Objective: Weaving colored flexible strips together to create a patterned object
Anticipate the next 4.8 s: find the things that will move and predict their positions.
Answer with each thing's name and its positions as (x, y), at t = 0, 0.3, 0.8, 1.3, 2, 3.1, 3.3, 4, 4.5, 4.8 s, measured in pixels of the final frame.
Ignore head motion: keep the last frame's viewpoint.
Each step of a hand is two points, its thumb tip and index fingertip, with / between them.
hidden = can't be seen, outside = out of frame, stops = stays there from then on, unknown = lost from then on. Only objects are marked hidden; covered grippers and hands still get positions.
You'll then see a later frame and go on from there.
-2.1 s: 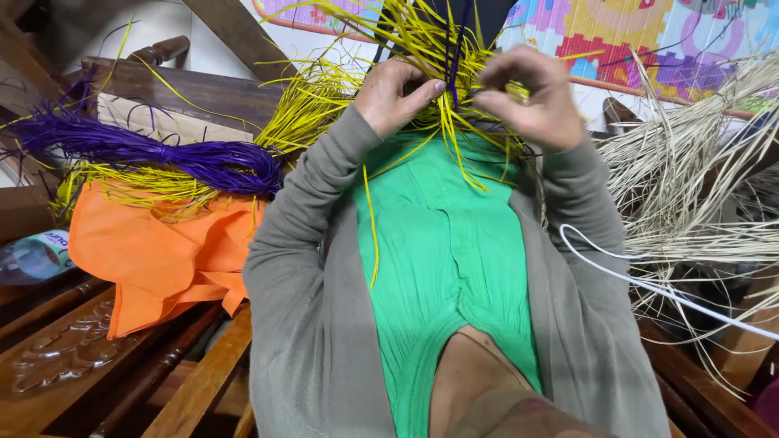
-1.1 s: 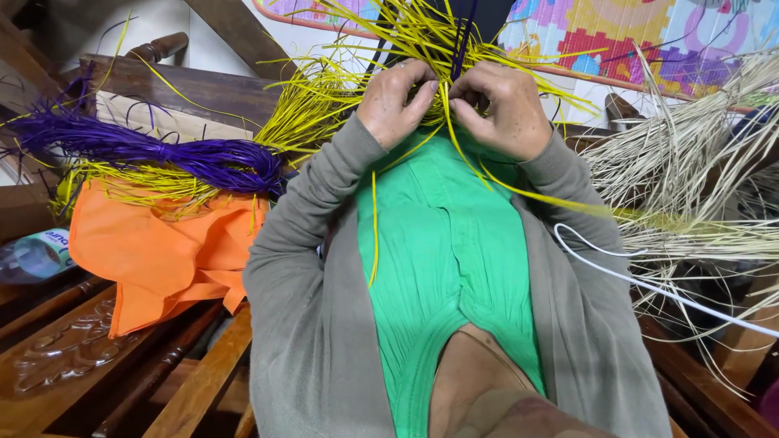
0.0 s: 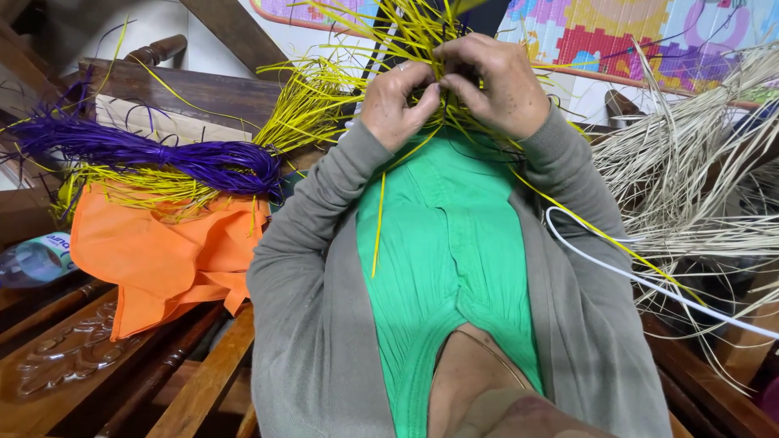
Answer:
yellow and purple woven piece: (438, 83) (441, 82) (440, 82) (442, 87) (407, 72) (374, 57) (370, 68) (395, 60) (407, 58) (407, 58)
left hand: (432, 91)/(430, 90) (430, 84)/(433, 84) (435, 92)/(436, 86) (432, 86)/(422, 86) (415, 71)/(397, 73) (365, 58)/(366, 56) (364, 73)/(365, 65) (383, 63)/(382, 67) (394, 63)/(390, 69) (393, 62)/(394, 59)
right hand: (451, 81)/(441, 55) (453, 95)/(448, 79) (450, 75)/(446, 69) (418, 135)/(469, 104) (565, 59)/(565, 82) (570, 119)/(570, 116) (567, 117)/(568, 114) (577, 124)/(576, 121) (595, 154)/(583, 141) (564, 147)/(579, 136)

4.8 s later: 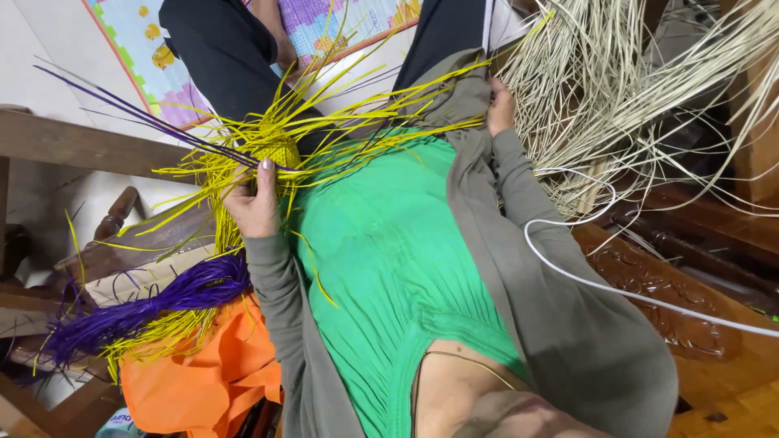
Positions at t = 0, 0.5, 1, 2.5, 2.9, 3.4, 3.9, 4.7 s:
yellow and purple woven piece: (275, 151) (266, 160) (270, 155) (260, 162) (250, 167) (237, 161) (249, 166) (276, 125)
single purple strip: hidden hidden hidden hidden hidden hidden outside (332, 105)
left hand: (266, 164)/(265, 160) (260, 170)/(262, 170) (266, 165)/(265, 164) (253, 177)/(255, 179) (240, 180)/(244, 181) (228, 181)/(228, 179) (246, 189)/(241, 183) (258, 152)/(263, 168)
right hand: (480, 95)/(486, 77) (463, 96)/(458, 97) (464, 102)/(464, 97) outside outside outside outside (374, 99)/(360, 105)

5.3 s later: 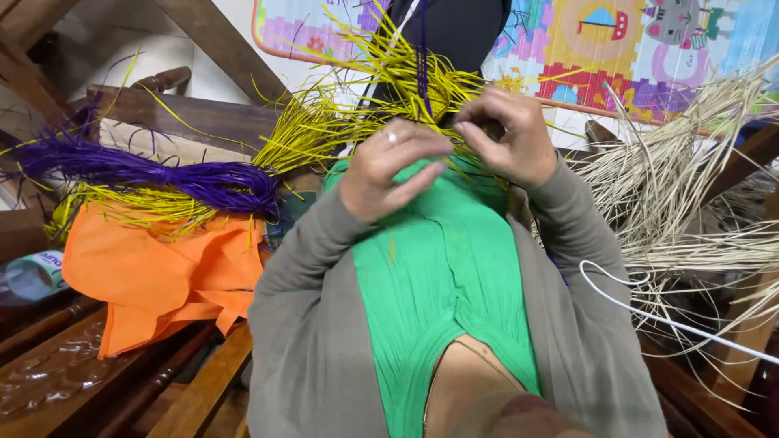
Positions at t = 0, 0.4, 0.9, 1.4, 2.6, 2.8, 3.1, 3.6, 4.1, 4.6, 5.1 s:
single purple strip: (453, 124) (450, 136) (418, 110) (450, 152) (462, 147) (462, 158) (465, 153) (415, 105) (445, 70) (437, 69) (340, 122)
left hand: (442, 167)/(451, 150) (444, 139)/(445, 133) (313, 101)/(310, 100) (423, 167)/(432, 160) (186, 77)/(184, 70) (431, 163)/(437, 146) (457, 156)/(458, 150) (300, 86)/(301, 86) (273, 108)/(268, 105) (205, 117)/(204, 116) (314, 126)/(313, 127)
right hand: (457, 124)/(458, 123) (461, 137)/(455, 135) (526, 122)/(527, 120) (466, 160)/(465, 152) (541, 178)/(540, 171) (480, 165)/(476, 159) (473, 156)/(471, 154) (515, 121)/(518, 115) (612, 42)/(612, 46) unknown

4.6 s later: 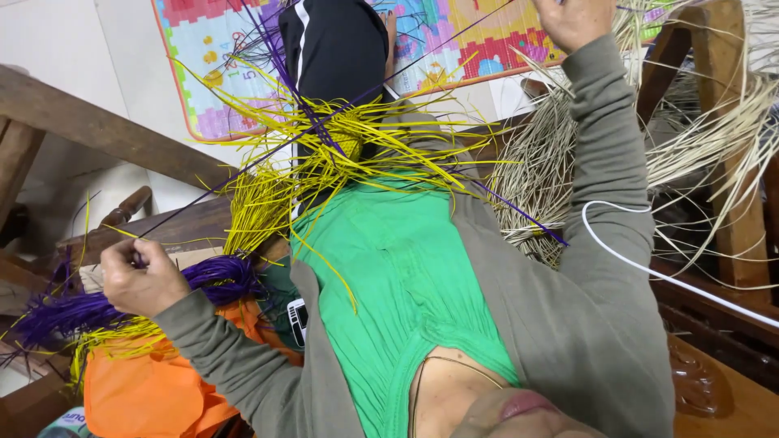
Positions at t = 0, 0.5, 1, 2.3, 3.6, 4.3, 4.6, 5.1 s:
single purple strip: (335, 113) (254, 204) (282, 173) (327, 142) (292, 164) (295, 161) hidden hidden
left hand: (137, 245)/(135, 245) (232, 216)/(231, 218) (219, 213)/(220, 218) (313, 157)/(313, 146) (247, 205)/(245, 202) (160, 194)/(159, 177) (314, 159)/(306, 151) (317, 152)/(314, 149)

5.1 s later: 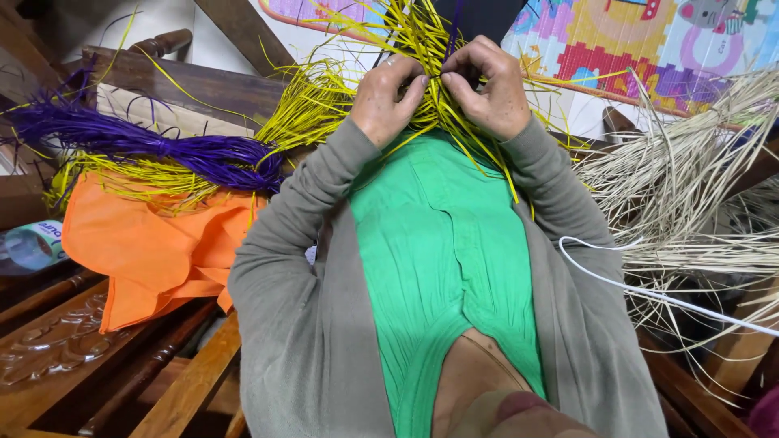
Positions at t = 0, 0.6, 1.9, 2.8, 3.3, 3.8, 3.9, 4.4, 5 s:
yellow and purple woven piece: (438, 78) (438, 82) (431, 93) (426, 96) (420, 95) (423, 97) (425, 98) (433, 89) (449, 67)
left hand: (422, 83)/(419, 78) (423, 83)/(417, 89) (418, 97)/(415, 97) (414, 103)/(407, 103) (409, 99)/(411, 103) (414, 93)/(410, 101) (415, 96)/(413, 98) (428, 119)/(425, 113) (440, 77)/(435, 72)
right hand: (452, 78)/(451, 74) (449, 81)/(451, 70) (451, 95)/(456, 88) (479, 118)/(469, 108) (401, 118)/(396, 116) (440, 127)/(442, 120) (442, 140)/(442, 134) (453, 165)/(456, 166) (650, 102)/(658, 103)

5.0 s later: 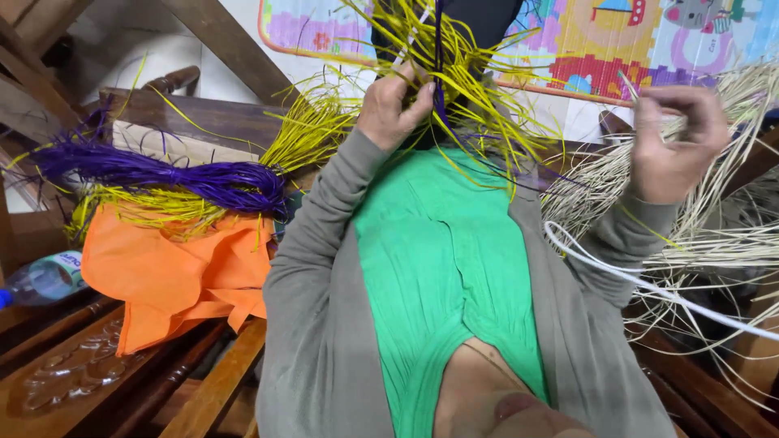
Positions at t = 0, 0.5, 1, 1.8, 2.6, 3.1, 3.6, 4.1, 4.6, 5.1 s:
yellow and purple woven piece: (436, 83) (452, 86) (453, 94) (449, 102) (457, 98) (456, 96) (448, 94) (445, 98) (440, 100) (438, 104)
left hand: (428, 92)/(423, 88) (443, 78)/(438, 99) (446, 97)/(442, 101) (428, 114)/(437, 107) (334, 125)/(341, 97) (380, 111)/(380, 98) (440, 92)/(430, 94) (439, 98)/(427, 103) (426, 98)/(414, 104) (428, 99)/(420, 102)
right hand: (631, 103)/(637, 103) (458, 102)/(462, 92) (460, 103)/(462, 89) (462, 111)/(449, 101) (461, 104)/(451, 89) (457, 105)/(447, 91) (459, 108)/(454, 91) (449, 114)/(459, 110) (453, 114)/(460, 104) (446, 122)/(452, 113)

